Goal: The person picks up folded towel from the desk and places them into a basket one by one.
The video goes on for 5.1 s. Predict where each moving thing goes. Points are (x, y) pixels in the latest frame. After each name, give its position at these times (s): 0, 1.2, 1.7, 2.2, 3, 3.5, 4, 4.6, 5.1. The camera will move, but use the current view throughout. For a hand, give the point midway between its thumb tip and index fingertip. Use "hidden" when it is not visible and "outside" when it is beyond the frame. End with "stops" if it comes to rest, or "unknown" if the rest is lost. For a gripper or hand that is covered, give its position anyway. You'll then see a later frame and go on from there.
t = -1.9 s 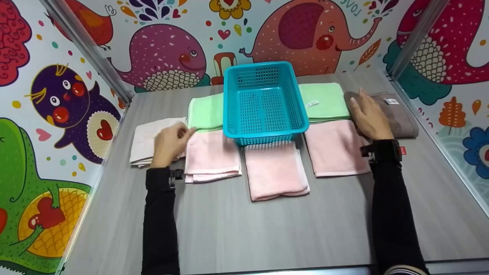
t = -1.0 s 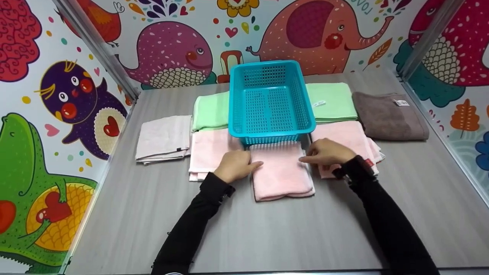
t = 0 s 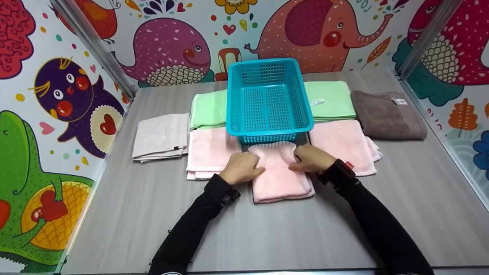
folded pink towel: (280, 173) (272, 102) (266, 82) (265, 80) (266, 85) (265, 89) (265, 95) stops
left hand: (259, 173) (250, 102) (247, 81) (247, 80) (252, 92) (252, 112) (254, 105) (250, 114) (256, 94)
right hand: (295, 170) (292, 103) (283, 84) (280, 82) (282, 87) (280, 106) (278, 106) (279, 113) (277, 96)

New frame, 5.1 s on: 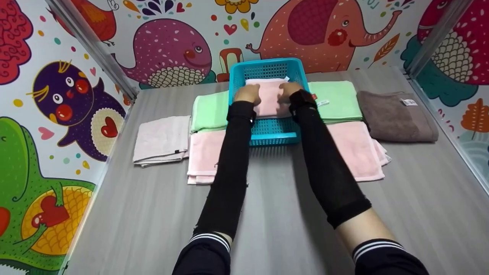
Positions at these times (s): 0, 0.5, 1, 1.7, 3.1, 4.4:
folded pink towel with white trim: (206, 156) (206, 156) (206, 156) (217, 157) (209, 138) (230, 105)
left hand: (258, 96) (226, 92) (199, 146) (208, 163) (208, 130) (226, 101)
right hand: (280, 97) (293, 81) (308, 105) (307, 105) (307, 105) (307, 97)

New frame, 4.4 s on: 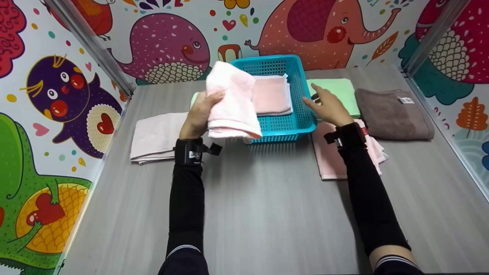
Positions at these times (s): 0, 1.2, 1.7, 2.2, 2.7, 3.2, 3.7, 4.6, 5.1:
folded pink towel with white trim: (232, 102) (270, 102) (266, 97) (264, 69) (263, 70) (266, 86) (266, 90) stops
left hand: (226, 98) (259, 103) (246, 89) (253, 75) (250, 77) (252, 92) (252, 102) (255, 104) (260, 85)
right hand: (306, 94) (290, 82) (281, 90) (279, 70) (282, 71) (279, 90) (284, 103) (282, 101) (279, 77)

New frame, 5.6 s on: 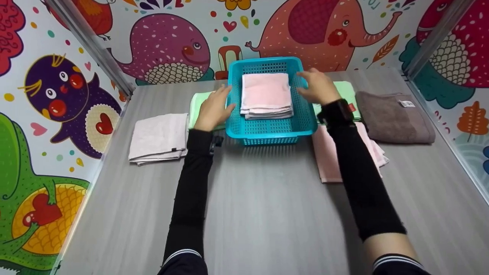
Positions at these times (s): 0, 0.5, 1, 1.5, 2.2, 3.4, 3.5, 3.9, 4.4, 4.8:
pale pinkish-white towel with black tag: (159, 138) (159, 138) (159, 138) (159, 138) (165, 136) (167, 131) (168, 130) (170, 128) (180, 119) (200, 94)
left hand: (234, 98) (231, 111) (231, 111) (189, 111) (144, 138) (149, 120) (151, 117) (154, 113) (167, 103) (187, 79)
right hand: (296, 85) (303, 102) stops

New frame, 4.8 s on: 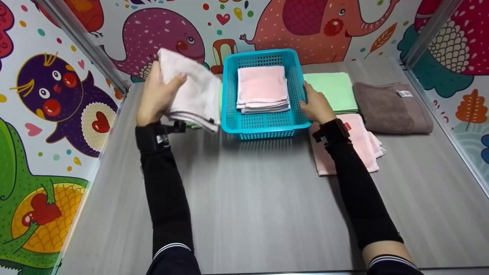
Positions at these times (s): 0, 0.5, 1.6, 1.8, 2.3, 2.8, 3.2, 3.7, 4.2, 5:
pale pinkish-white towel with black tag: (193, 90) (221, 78) (252, 68) (256, 69) (261, 68) (265, 57) (264, 69) (262, 78) stops
left hand: (180, 75) (210, 60) (237, 47) (235, 56) (243, 64) (249, 63) (248, 76) (244, 83) (247, 88) (248, 89)
right hand: (302, 93) (302, 93) (264, 66) (271, 62) (286, 56) (283, 62) (281, 73) (282, 85) (280, 87) (279, 88)

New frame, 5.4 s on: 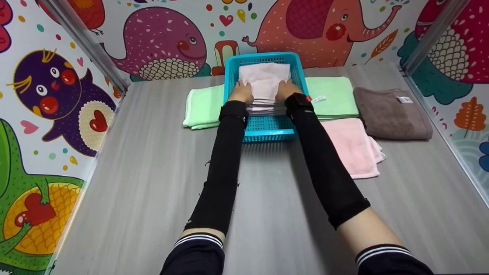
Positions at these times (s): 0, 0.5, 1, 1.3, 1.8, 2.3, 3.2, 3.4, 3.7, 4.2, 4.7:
folded light green towel: (204, 107) (204, 107) (204, 107) (204, 107) (204, 107) (204, 107) (210, 105) (210, 104) (209, 105) (210, 118) (210, 132)
left hand: (250, 91) (250, 92) (253, 89) (259, 81) (258, 84) (221, 90) (212, 103) (213, 106) (212, 109) (209, 122) (208, 136)
right hand: (280, 92) (280, 91) (280, 93) (280, 81) (305, 78) (305, 91) stops

